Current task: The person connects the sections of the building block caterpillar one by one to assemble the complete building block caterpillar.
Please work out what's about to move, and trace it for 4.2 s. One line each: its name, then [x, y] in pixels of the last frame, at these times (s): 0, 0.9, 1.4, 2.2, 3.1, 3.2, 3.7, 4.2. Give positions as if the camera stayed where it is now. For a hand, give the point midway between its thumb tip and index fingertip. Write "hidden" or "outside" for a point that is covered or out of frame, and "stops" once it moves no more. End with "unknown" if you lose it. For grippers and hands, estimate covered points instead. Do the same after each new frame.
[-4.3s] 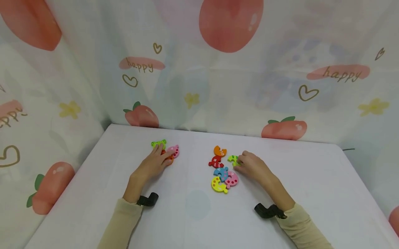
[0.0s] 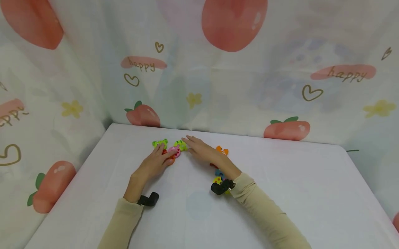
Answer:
blue caterpillar block: [219, 173] [219, 173] [219, 173] [223, 174] [227, 177] stops
right hand: [193, 145] [235, 166] [233, 170] [231, 181] stops

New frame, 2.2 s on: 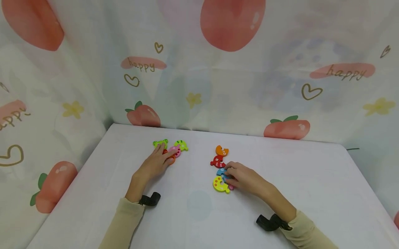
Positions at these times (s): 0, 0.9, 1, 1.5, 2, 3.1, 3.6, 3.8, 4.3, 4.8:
blue caterpillar block: [223, 173] [227, 175] [227, 175] [227, 174] [228, 174] [226, 169] [204, 161] [195, 157] [186, 150] [185, 150]
right hand: [232, 180] [234, 182] [234, 182] [234, 181] [234, 181] [229, 172] [207, 162] [200, 157] [191, 150] [191, 150]

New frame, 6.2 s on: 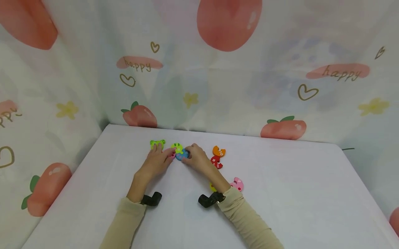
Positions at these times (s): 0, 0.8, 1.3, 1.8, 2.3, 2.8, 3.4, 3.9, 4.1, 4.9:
right hand: [190, 154] [208, 160] [219, 180] [221, 186] [220, 186] [218, 185] [216, 183] [217, 184] [216, 183] [218, 186]

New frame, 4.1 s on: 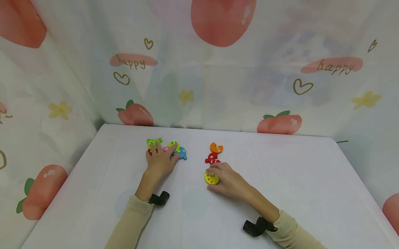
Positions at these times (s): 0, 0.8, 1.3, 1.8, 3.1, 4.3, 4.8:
yellow caterpillar block: [211, 178] [208, 179] [208, 180] [200, 174] [184, 159] stops
right hand: [214, 179] [216, 183] [213, 186] [205, 179] [190, 162] [197, 175] [223, 174]

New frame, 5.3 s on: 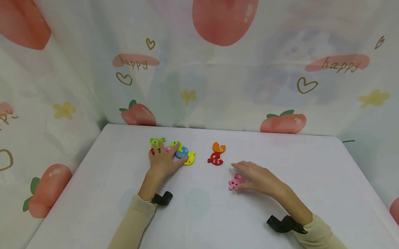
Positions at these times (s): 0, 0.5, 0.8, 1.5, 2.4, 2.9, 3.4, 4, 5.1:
red caterpillar block with white markings: [215, 159] [215, 159] [215, 159] [215, 159] [215, 161] [218, 163] [216, 166] [214, 167] [195, 152]
right hand: [240, 177] [240, 178] [240, 179] [239, 180] [222, 165] [223, 165] [223, 168] [219, 169] [200, 154]

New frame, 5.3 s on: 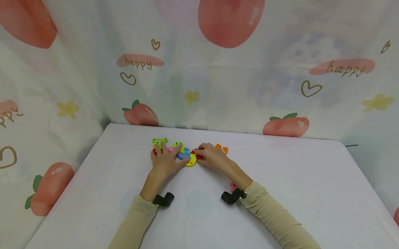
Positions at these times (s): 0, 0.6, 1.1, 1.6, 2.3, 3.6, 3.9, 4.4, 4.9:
pink caterpillar block with red dots: [234, 187] [234, 187] [234, 187] [238, 184] [238, 185] [223, 173] [210, 154] [207, 149] [204, 149]
right hand: [203, 156] [224, 161] [237, 169] [243, 181] [240, 186] [224, 172] [214, 154] [210, 149] [209, 149]

